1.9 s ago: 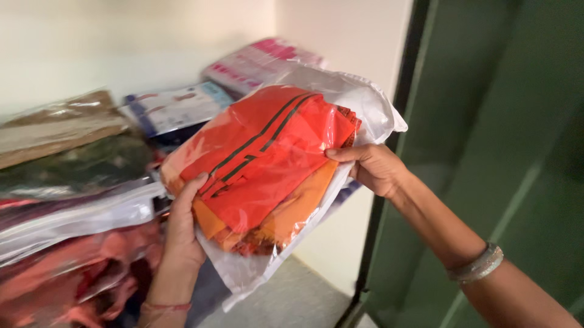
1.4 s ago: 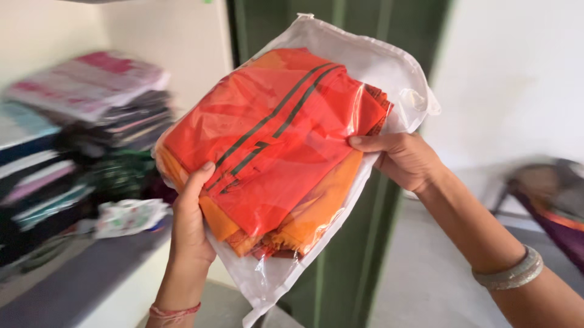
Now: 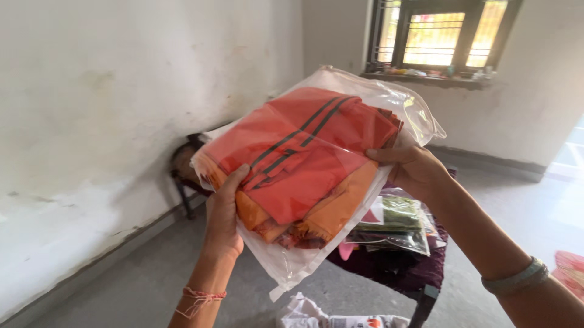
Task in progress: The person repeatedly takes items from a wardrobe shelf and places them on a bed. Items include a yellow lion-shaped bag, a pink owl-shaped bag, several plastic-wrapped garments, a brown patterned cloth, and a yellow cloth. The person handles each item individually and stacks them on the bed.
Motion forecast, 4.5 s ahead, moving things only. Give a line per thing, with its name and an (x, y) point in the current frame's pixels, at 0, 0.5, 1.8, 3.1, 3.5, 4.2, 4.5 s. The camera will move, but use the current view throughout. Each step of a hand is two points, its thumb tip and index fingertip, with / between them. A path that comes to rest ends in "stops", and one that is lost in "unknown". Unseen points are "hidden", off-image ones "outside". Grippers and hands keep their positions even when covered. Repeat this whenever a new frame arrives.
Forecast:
orange garment in clear zip bag: (304, 166) (355, 154) (340, 217) (335, 184) (335, 184) hidden hidden
left hand: (243, 167)/(253, 164) (321, 150)/(323, 152) (342, 228)/(336, 236) (282, 135)/(279, 130) (216, 145)/(211, 133) unknown
right hand: (371, 152)/(362, 126) (405, 146)/(400, 138) (349, 211)/(354, 197) (291, 141)/(285, 129) (231, 145)/(219, 131) unknown

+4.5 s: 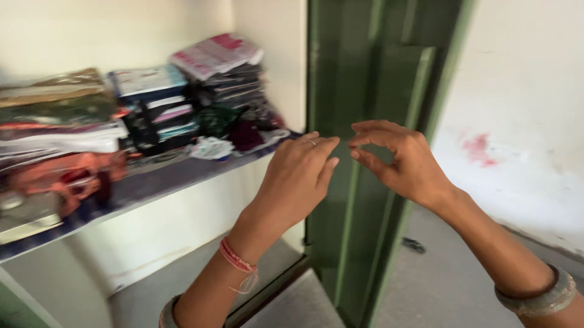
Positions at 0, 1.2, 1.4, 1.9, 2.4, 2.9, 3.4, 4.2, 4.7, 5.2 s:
brown patterned garment in clear plastic: (50, 89) (50, 89) (50, 89) (50, 89) (25, 79) (10, 82) (21, 98) (43, 88) (127, 91) (216, 122)
red cloth: hidden outside outside outside outside outside outside outside (53, 102) (158, 124)
left hand: (335, 159)/(335, 140) (113, 128)/(99, 116) (58, 130)/(42, 121) (2, 103)/outside outside outside outside outside (62, 110)/(38, 102) (162, 134)/(149, 121)
right hand: (356, 154)/(352, 142) (158, 107)/(155, 101) (118, 108)/(115, 103) (84, 89)/(85, 91) (87, 81)/(88, 88) (74, 84)/(75, 87) (82, 95)/(86, 95) (70, 74)/(73, 64) (142, 80)/(144, 65) (229, 114)/(235, 98)

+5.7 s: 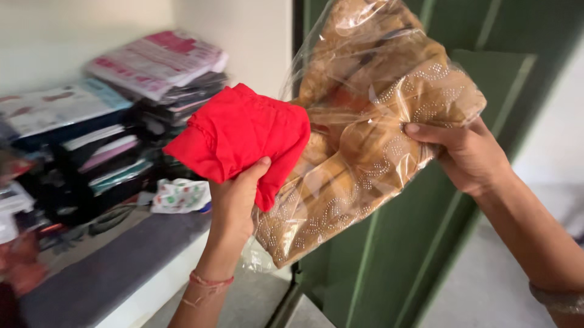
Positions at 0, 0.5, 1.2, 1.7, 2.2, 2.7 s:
brown patterned garment in clear plastic: (360, 129) (472, 188) outside outside outside outside
red cloth: (242, 137) (344, 155) outside outside outside outside
left hand: (266, 161)/(243, 136) (361, 181)/(345, 154) outside outside outside outside
right hand: (412, 131)/(411, 98) (556, 200)/(568, 160) unknown

